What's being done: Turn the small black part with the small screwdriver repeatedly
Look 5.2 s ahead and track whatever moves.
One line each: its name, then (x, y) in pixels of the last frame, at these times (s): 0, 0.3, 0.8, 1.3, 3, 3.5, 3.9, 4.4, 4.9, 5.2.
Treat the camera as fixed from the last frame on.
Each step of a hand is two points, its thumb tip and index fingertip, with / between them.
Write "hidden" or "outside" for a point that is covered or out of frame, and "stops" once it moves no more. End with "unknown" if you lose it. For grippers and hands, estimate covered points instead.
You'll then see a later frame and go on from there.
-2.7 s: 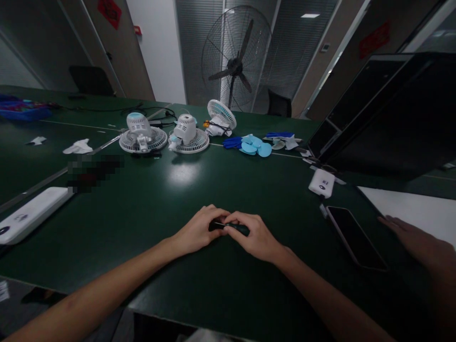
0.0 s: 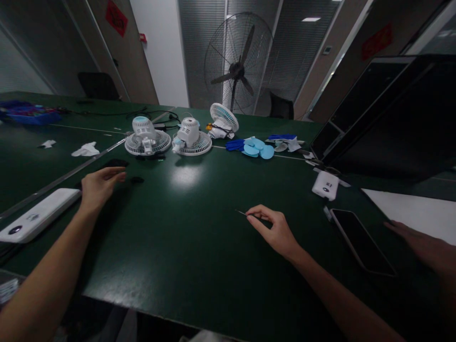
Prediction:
small screwdriver: (254, 216) (254, 216) (255, 217) (255, 218) (254, 218) (255, 218) (253, 217) (252, 217) (252, 230) (250, 231)
small black plastic part: (137, 180) (137, 180) (138, 178) (138, 179) (150, 185) (150, 185) (150, 185) (162, 189) (223, 228) (222, 227)
left hand: (127, 175)/(124, 169) (128, 175)/(126, 170) (141, 178)/(138, 174) (138, 180)/(134, 176) unknown
right hand: (249, 218)/(247, 216) (250, 219)/(247, 216) (250, 219)/(247, 217) (250, 219)/(247, 217) (249, 220)/(246, 218) (249, 219)/(246, 218) (249, 220)/(247, 217) (249, 220)/(245, 217) (247, 233)/(242, 230) (245, 233)/(241, 230)

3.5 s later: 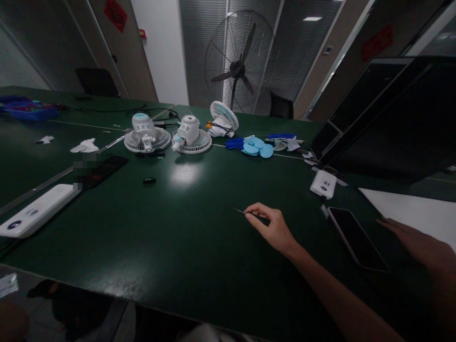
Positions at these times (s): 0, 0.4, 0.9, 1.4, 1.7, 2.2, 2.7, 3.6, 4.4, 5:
small screwdriver: (252, 215) (251, 214) (250, 214) (249, 227) (248, 227) (246, 227) (236, 228) (244, 226) (246, 222) (245, 221)
small black plastic part: (149, 181) (149, 181) (161, 186) (221, 224) (220, 224) (219, 223) (216, 223) (219, 224) (140, 175) (140, 176)
right hand: (246, 216)/(244, 214) (247, 217)/(244, 214) (246, 217)/(243, 214) (244, 229)/(240, 226) (243, 229)/(238, 226) (241, 229)/(238, 228) (231, 230)/(229, 230) (237, 225)/(234, 225) (241, 223)/(239, 224) (241, 222)/(240, 224)

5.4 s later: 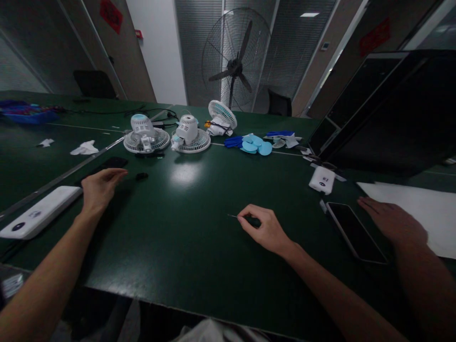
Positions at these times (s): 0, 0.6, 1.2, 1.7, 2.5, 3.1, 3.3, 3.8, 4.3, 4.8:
small screwdriver: (246, 219) (245, 219) (245, 220) (245, 219) (247, 222) (249, 220) (248, 219) (243, 216) (244, 220) (256, 213)
small black plastic part: (142, 176) (142, 176) (142, 174) (141, 175) (218, 215) (222, 217) (221, 216) (219, 215) (220, 212) (143, 174)
tiny green circuit board: hidden hidden hidden hidden hidden (227, 216) (227, 217) (225, 215) (228, 235) (228, 235)
left hand: (126, 176)/(125, 172) (127, 178)/(125, 172) (141, 176)/(137, 173) (144, 176)/(139, 173) (225, 220)/(226, 216) (230, 222)/(232, 219) (230, 223)/(232, 219) (231, 222)/(230, 219) (228, 217)/(229, 214) (153, 174)/(149, 171)
right hand: (241, 219)/(240, 221) (241, 220)/(240, 221) (240, 220)/(239, 221) (240, 220)/(239, 222) (243, 222)/(242, 223) (245, 220)/(243, 222) (244, 220)/(242, 221) (239, 217)/(236, 219) (239, 220)/(238, 223) (250, 211)/(248, 212)

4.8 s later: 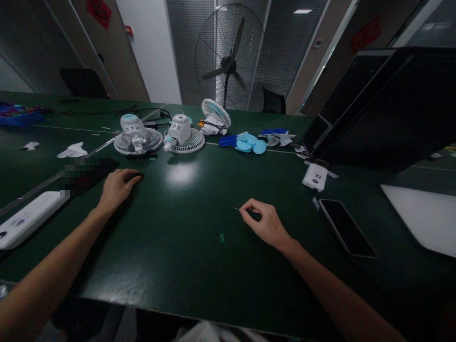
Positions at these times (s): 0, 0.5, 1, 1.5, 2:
left hand: (145, 176)/(141, 172) (220, 239)/(230, 242) (155, 178)/(153, 173) (127, 175)/(126, 169) (131, 174)/(126, 169)

